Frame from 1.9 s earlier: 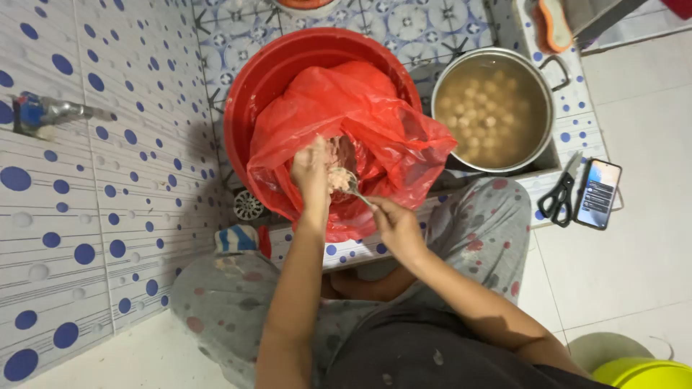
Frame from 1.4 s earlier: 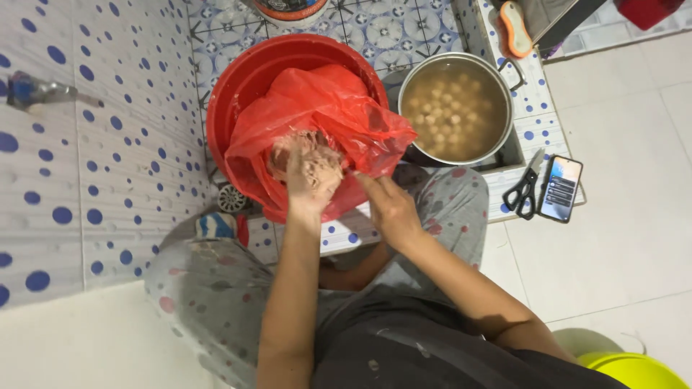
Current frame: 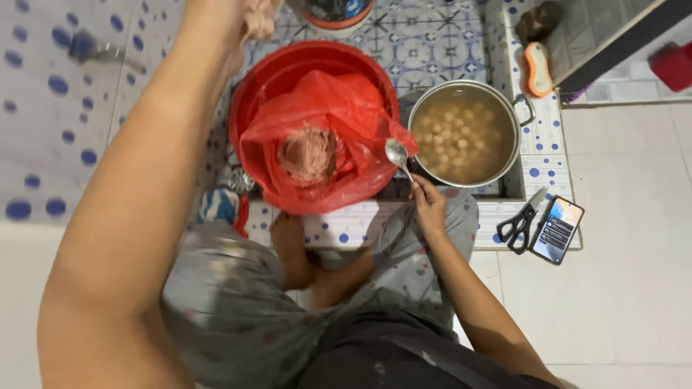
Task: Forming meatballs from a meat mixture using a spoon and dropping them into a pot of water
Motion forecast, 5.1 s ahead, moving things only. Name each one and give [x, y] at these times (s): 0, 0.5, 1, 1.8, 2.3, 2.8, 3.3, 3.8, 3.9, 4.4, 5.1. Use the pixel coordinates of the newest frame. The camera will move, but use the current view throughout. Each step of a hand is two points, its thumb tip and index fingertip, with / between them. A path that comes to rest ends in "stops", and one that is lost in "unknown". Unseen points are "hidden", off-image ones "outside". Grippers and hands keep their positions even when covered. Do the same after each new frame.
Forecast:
metal spoon: [403, 164] [399, 160] [408, 162] [409, 159] [413, 160] [413, 158] [413, 140] [322, 110] [315, 110] [325, 142] [448, 156]
handful of pink meat paste: [259, 17] [267, 95] [297, 106] [294, 127] [297, 124] [291, 123] [284, 121] [301, 126] [306, 129] [309, 145] [318, 152]
raw meatball: hidden hidden hidden hidden hidden hidden [281, 118] [298, 126] [303, 127] [314, 139] hidden
left hand: outside/[256, 9] [289, 94]/[280, 97] [319, 111]/[315, 101] [314, 126]/[308, 126] [315, 128]/[312, 117] [309, 118]/[311, 120] [302, 124]/[295, 124] [322, 131]/[317, 121] [323, 135]/[319, 127] [317, 141]/[318, 142] [330, 153]/[322, 156]
right hand: [414, 183]/[410, 174] [411, 179]/[408, 170] [416, 181]/[415, 173] [416, 178]/[414, 170] [420, 178]/[417, 170] [420, 178]/[419, 169] [421, 159]/[421, 152] [344, 134]/[331, 122] [341, 134]/[328, 125] [342, 154]/[337, 153] [457, 170]/[455, 164]

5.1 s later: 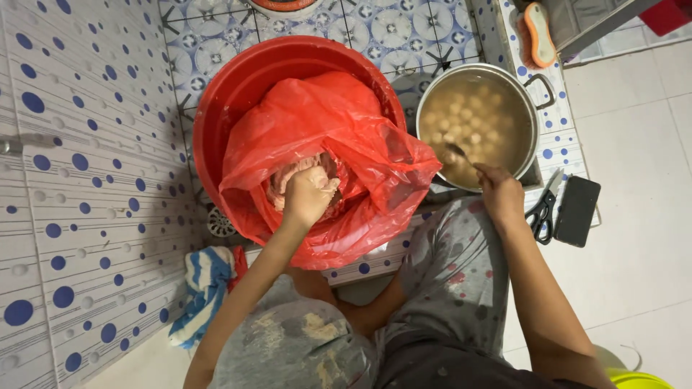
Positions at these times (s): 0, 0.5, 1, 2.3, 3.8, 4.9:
metal spoon: [465, 157] [358, 214] [362, 206] [492, 147] [425, 136] [349, 201]
handful of pink meat paste: [320, 184] [328, 173] [304, 187] [309, 180] [308, 183] [313, 190]
raw meatball: hidden hidden hidden [309, 177] hidden [329, 192]
left hand: [335, 182]/[327, 187] [349, 185]/[341, 166] [309, 167]/[306, 166] [343, 188]/[321, 166] [321, 172]/[327, 177] [330, 189]/[328, 188]
right hand: [479, 172]/[474, 166] [379, 217]/[373, 217] [388, 210]/[377, 200] [500, 169]/[496, 163] [446, 163]/[440, 153] [380, 211]/[372, 207]

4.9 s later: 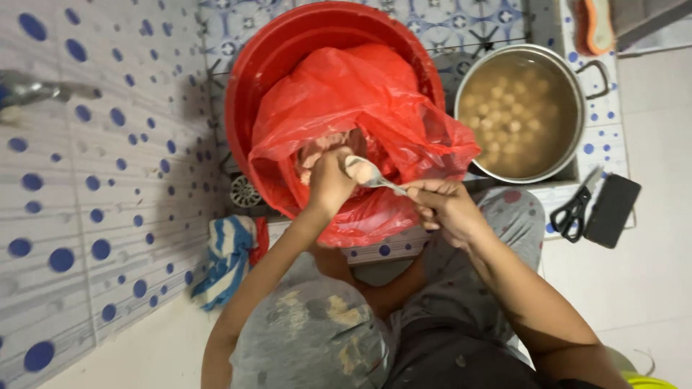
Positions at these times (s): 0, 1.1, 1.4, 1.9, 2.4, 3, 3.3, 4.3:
metal spoon: [381, 182] [394, 170] [386, 172] [425, 133] [490, 140] [501, 146] [507, 147] [504, 139]
handful of pink meat paste: [341, 168] [346, 155] [338, 153] [335, 156] [324, 163] [329, 161] [328, 160] [336, 157]
left hand: [358, 168]/[356, 167] [366, 151]/[351, 151] [349, 149]/[345, 144] [358, 165]/[347, 170] [322, 186]/[316, 184] [340, 176]/[334, 168] [346, 188]/[334, 182] [348, 157]/[340, 168]
right hand: [412, 194]/[404, 189] [418, 193]/[407, 182] [411, 194]/[399, 189] [458, 167]/[441, 148] [507, 169]/[500, 155] [520, 173]/[515, 159] [523, 178]/[519, 163] [511, 164]/[510, 154]

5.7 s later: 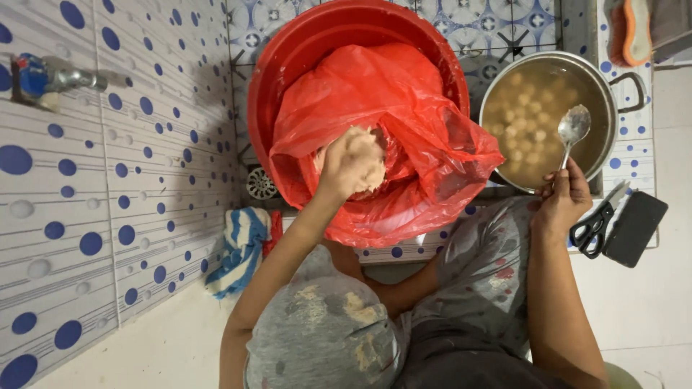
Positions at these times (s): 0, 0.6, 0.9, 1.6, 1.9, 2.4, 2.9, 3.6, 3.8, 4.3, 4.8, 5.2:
metal spoon: [569, 142] [570, 142] [568, 142] [531, 117] [417, 138] [390, 150] [508, 124] [470, 132] [410, 179] [481, 156] [517, 166] [533, 152]
raw meatball: hidden [356, 146] [360, 146] [367, 145] [370, 144] [369, 143] [492, 109] hidden hidden hidden hidden hidden
left hand: [381, 149]/[373, 147] [392, 151]/[370, 162] [389, 145]/[383, 132] [393, 147]/[386, 127] [400, 157]/[387, 143] [376, 155]/[375, 153] [378, 152]/[372, 151] [376, 132]/[362, 145] [385, 140]/[374, 136] [362, 143]/[359, 139] [381, 168]/[368, 157] [376, 152]/[373, 141]
right hand: [564, 169]/[567, 157] [563, 169]/[567, 156] [564, 169]/[567, 156] [541, 152]/[543, 138] [450, 171]/[434, 158] [417, 171]/[406, 164] [524, 148]/[521, 154] [493, 147]/[494, 144] [430, 192]/[422, 187] [508, 182]/[501, 179] [535, 176]/[532, 172] [543, 177]/[539, 167]

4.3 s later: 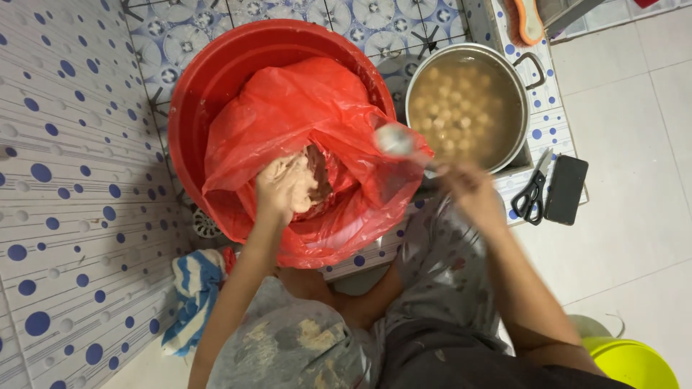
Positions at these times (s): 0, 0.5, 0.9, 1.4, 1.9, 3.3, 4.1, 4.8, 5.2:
metal spoon: [413, 153] [455, 153] [463, 138] [475, 134] [475, 134] [464, 111] [329, 178] [454, 103] [444, 100]
handful of pink meat paste: [293, 180] [298, 180] [297, 180] [301, 174] [303, 173] [303, 177] [309, 187] [307, 183] [303, 183]
raw meatball: hidden hidden hidden hidden [299, 163] hidden [305, 172] [441, 93] hidden
left hand: [299, 160]/[296, 157] [322, 183]/[306, 175] [313, 169]/[308, 158] [315, 159]/[314, 152] [328, 173]/[310, 155] [313, 165]/[318, 171] [328, 173]/[326, 166] [321, 176]/[316, 180] [325, 169]/[309, 181]
right hand: [442, 174]/[436, 172] [473, 159]/[469, 156] [478, 160]/[472, 152] [485, 156]/[481, 148] [488, 155]/[483, 149] [475, 139]/[475, 133] [353, 192]/[344, 191] [466, 116]/[463, 114] [457, 116]/[448, 116]

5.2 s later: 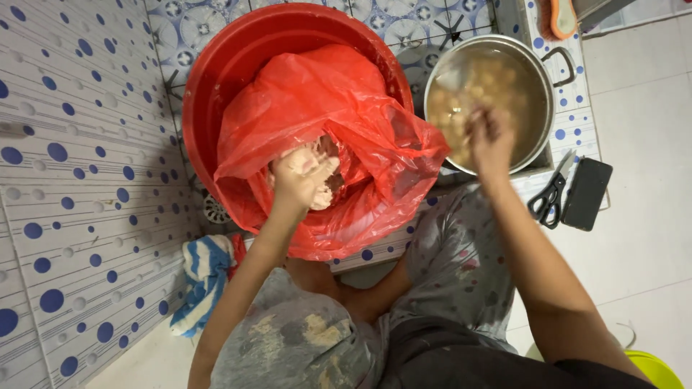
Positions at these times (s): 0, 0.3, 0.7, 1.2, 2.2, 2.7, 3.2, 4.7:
metal spoon: [463, 94] [354, 188] [361, 194] [397, 166] [398, 159] [399, 160] [398, 155] [484, 143]
raw meatball: hidden hidden hidden hidden hidden hidden [301, 165] [469, 134]
left hand: [336, 161]/[319, 172] [328, 156]/[323, 147] [320, 155]/[318, 151] [299, 143]/[292, 149] [341, 165]/[332, 156] [325, 165]/[328, 163] [336, 174]/[315, 171] [328, 162]/[318, 166]
right hand: [475, 112]/[466, 111] [374, 199]/[365, 194] [387, 203]/[380, 200] [422, 181]/[415, 176] [423, 176]/[415, 170] [422, 177]/[416, 172] [421, 171]/[416, 166] [498, 154]/[493, 163]

